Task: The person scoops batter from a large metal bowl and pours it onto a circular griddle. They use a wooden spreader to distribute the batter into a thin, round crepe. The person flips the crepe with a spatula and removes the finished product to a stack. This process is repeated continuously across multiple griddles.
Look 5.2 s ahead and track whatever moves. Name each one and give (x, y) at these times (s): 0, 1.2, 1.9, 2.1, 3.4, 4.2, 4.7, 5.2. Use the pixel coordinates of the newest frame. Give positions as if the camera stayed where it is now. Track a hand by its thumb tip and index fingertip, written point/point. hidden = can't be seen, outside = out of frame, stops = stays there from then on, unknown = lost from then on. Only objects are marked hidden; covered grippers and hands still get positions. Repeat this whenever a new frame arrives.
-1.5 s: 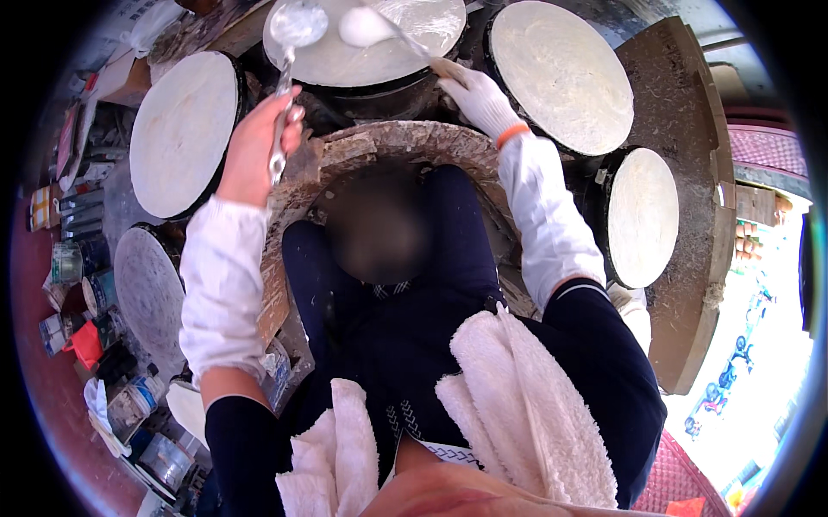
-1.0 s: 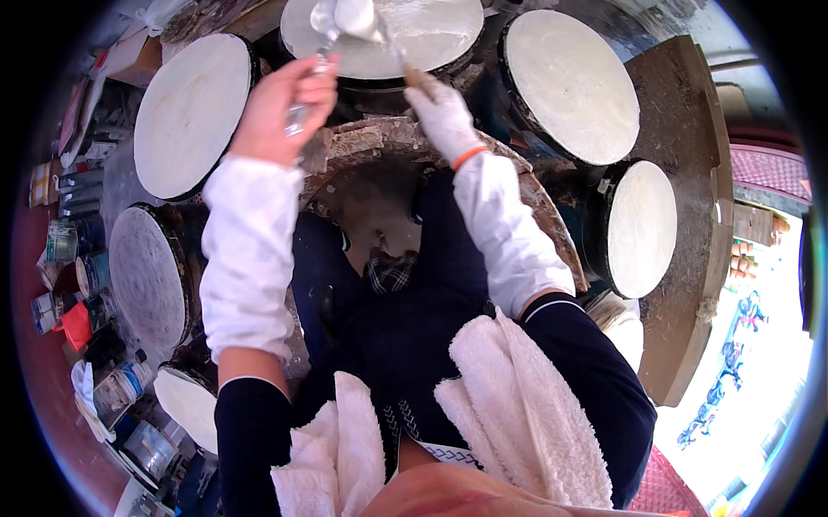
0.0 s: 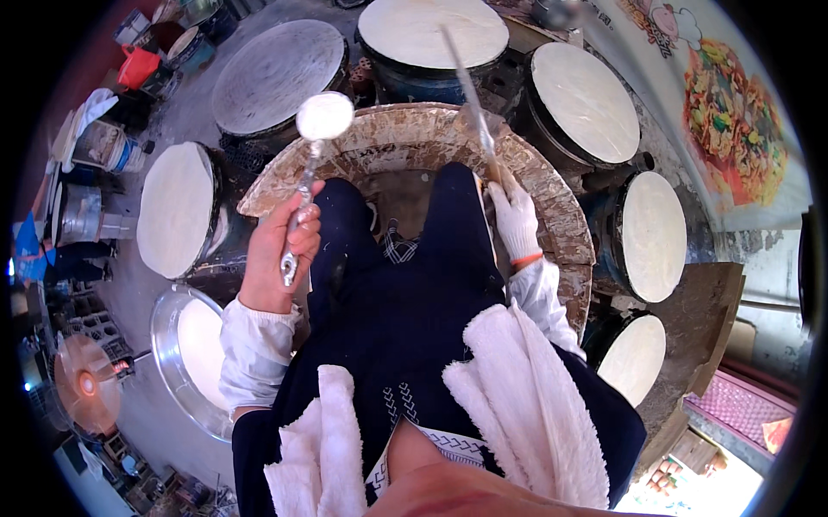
metal ladle: (310, 165) (194, 64) (234, 214) (262, 233) (268, 242) (264, 254) stops
wooden batter spreader: (475, 110) (321, 68) (343, 55) (322, 56) (268, 70) (280, 60) (304, 65) (268, 117)
left hand: (296, 196)/(321, 187) (210, 71)/(200, 62) (271, 251)/(278, 264) (291, 274)/(297, 278) (295, 277)/(299, 274) stops
right hand: (493, 186)/(497, 168) (318, 99)/(321, 85) (355, 88)/(362, 71) (333, 86)/(340, 74) (298, 76)/(298, 68) (295, 64)/(296, 56) (319, 78)/(318, 71) (280, 133)/(283, 128)

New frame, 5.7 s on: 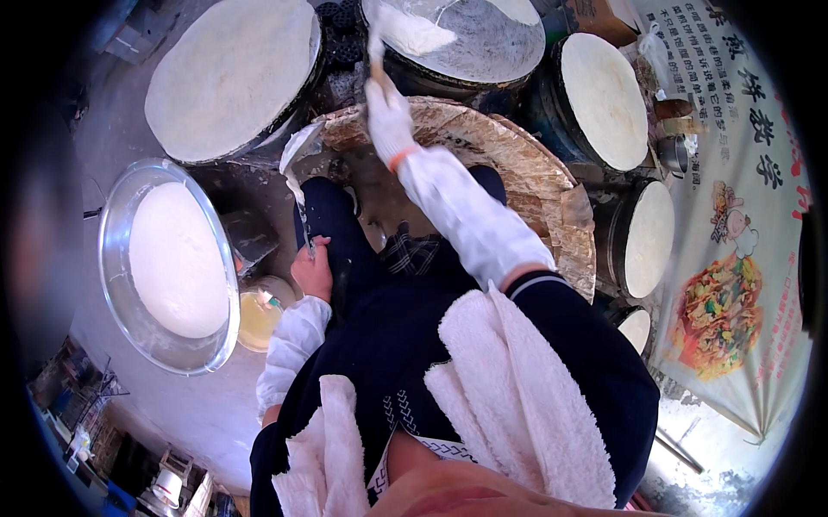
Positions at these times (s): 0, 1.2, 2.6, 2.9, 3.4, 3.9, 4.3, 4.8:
metal ladle: (298, 191) (330, 156) (341, 156) (347, 156) (339, 157) (316, 148) (344, 103) (380, 21)
wooden batter spreader: (375, 49) (435, 108) (538, 63) (547, 45) (540, 70) (541, 47) (504, 55) (481, 52)
left hand: (319, 241)/(325, 239) (345, 222)/(347, 222) (351, 219)/(350, 219) (352, 217)/(353, 218) (349, 219)/(351, 221) (341, 222)/(352, 225) (335, 165)/(359, 179) (383, 36)/(390, 44)
right hand: (376, 85)/(374, 75) (457, 152)/(447, 152) (535, 94)/(541, 80) (536, 60)/(537, 53) (532, 112)/(540, 95) (524, 77)/(529, 73) (495, 100)/(502, 81) (501, 92)/(499, 75)

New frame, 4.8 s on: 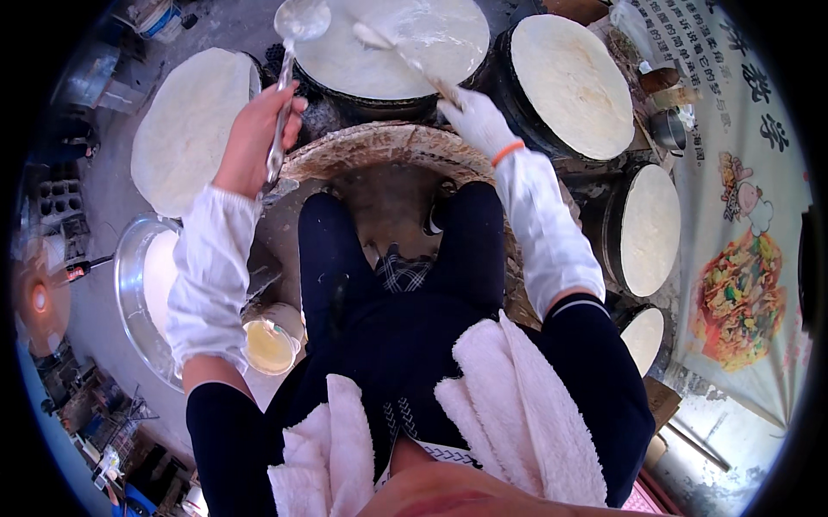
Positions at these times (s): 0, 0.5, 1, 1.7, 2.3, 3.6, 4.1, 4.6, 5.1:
metal ladle: (286, 71) (325, 88) (249, 90) (257, 61) (184, 117) (177, 338) (184, 324) (455, 398) (506, 434)
wooden batter spreader: (417, 65) (380, 79) (384, 96) (349, 81) (374, 102) (208, 370) (212, 362) (400, 419) (425, 432)
thin round crepe: (190, 129) (190, 129) (190, 129) (190, 129) (190, 129) (202, 139) (251, 235) (526, 487) outside
left hand: (290, 86)/(304, 89) (325, 103)/(343, 103) (246, 104)/(273, 91) (255, 69)/(270, 68) (179, 149)/(202, 125) (201, 365)/(201, 348) (203, 356)/(204, 333) (412, 423)/(427, 400) (433, 435)/(455, 428)
right hand: (445, 102)/(443, 84) (392, 123)/(397, 103) (405, 133)/(411, 105) (397, 130)/(401, 108) (425, 152)/(429, 127) (247, 93)/(262, 79) (358, 162)/(376, 144) outside/(513, 513) outside

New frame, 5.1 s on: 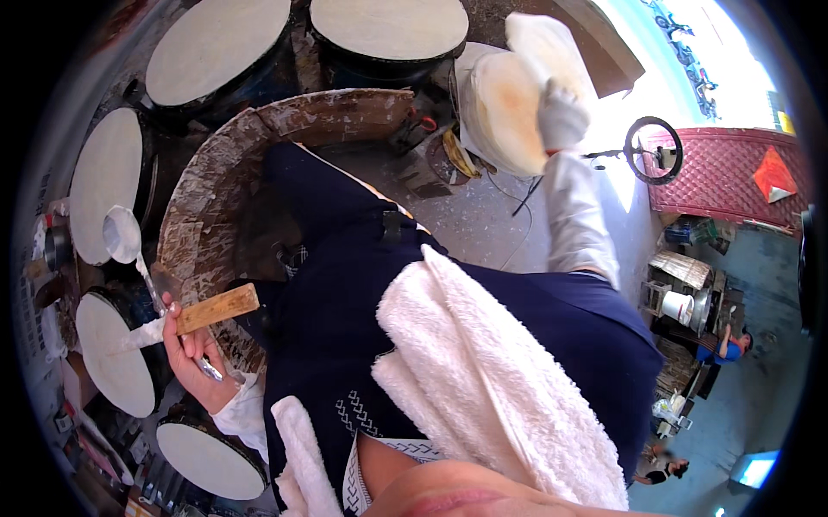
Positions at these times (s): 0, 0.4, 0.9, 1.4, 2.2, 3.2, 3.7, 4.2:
metal ladle: (145, 275) (150, 274) (161, 334) (295, 414) (432, 402) (401, 388) (461, 487) (437, 457)
wooden batter spreader: (184, 321) (184, 320) (197, 354) (233, 410) (350, 420) (387, 427) (422, 503) (364, 459)
thin round crepe: (550, 65) (529, 111) (436, 86) hidden hidden hidden hidden hidden
left hand: (177, 321)/(173, 299) (186, 325)/(177, 300) (192, 344)/(185, 337) (289, 397)/(290, 387) (440, 392)/(442, 386) (399, 380)/(393, 383) (452, 475)/(443, 474) (447, 454)/(433, 446)
right hand: (546, 93)/(553, 94) (511, 140)/(517, 127) (239, 189)/(222, 163) (240, 354)/(234, 370) (332, 412)/(334, 413) (389, 427)/(391, 424) (414, 481)/(415, 502) (357, 437)/(359, 454)

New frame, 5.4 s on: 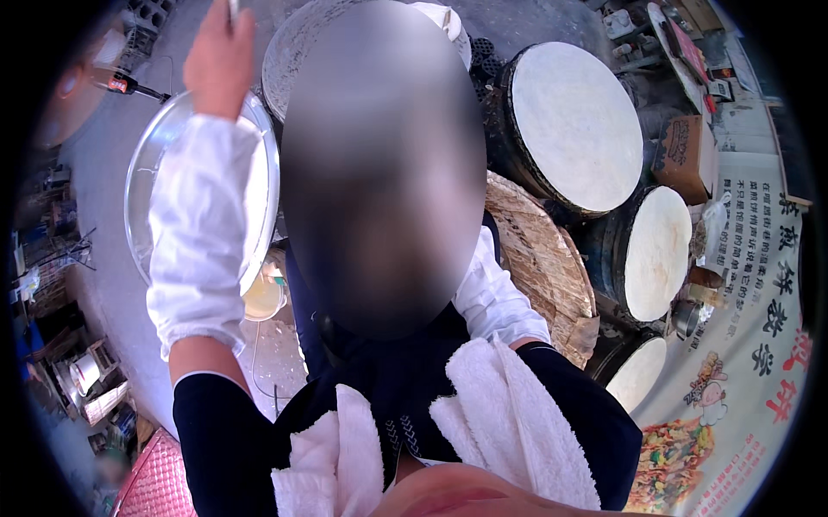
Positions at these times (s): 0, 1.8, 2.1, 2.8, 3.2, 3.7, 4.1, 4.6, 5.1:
metal ladle: (233, 8) (250, 248) (249, 246) (240, 266) (241, 263) (245, 253) (243, 254) stops
wooden batter spreader: hidden (433, 29) (363, 45) (360, 75) (331, 56) (376, 87) (297, 130) (273, 110) (341, 135)
left hand: (252, 16)/(239, 3) (297, 277)/(293, 263) (296, 278)/(291, 265) (289, 292)/(283, 281) (291, 290)/(284, 279) (294, 285)/(288, 272) stops
right hand: (423, 138)/(431, 115) (429, 61)/(434, 52) (390, 77)/(390, 64) (404, 100)/(400, 81) (374, 70)/(364, 55) (422, 117)/(419, 110) (299, 164)/(301, 145) (276, 138)/(276, 134) (339, 160)/(334, 163)

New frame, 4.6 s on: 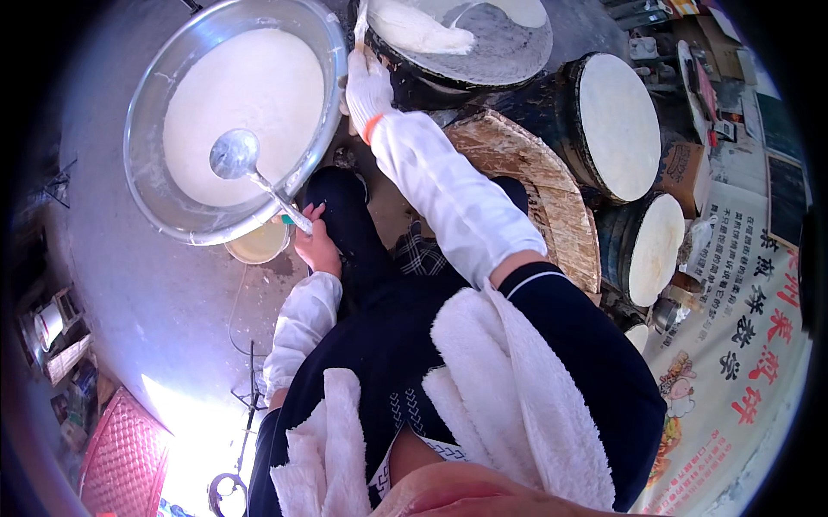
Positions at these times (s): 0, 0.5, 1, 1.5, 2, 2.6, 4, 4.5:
metal ladle: (263, 182) (263, 182) (276, 169) (279, 165) (285, 162) (284, 162) (404, 22) (424, 42)
wooden batter spreader: (361, 28) (438, 71) (512, 101) (516, 97) (528, 62) (506, 36) (485, 52) (458, 51)
left hand: (318, 220)/(312, 205) (316, 220)/(311, 205) (327, 211)/(326, 198) (329, 206)/(329, 195) (330, 205)/(333, 195) (331, 207)/(325, 193) (403, 38)/(407, 50) (412, 56)/(433, 60)
right hand: (357, 56)/(351, 54) (432, 93)/(417, 96) (512, 123)/(500, 132) (529, 141)/(522, 122) (525, 97)/(536, 78) (501, 60)/(503, 50) (500, 92)/(497, 80) (468, 96)/(473, 78)

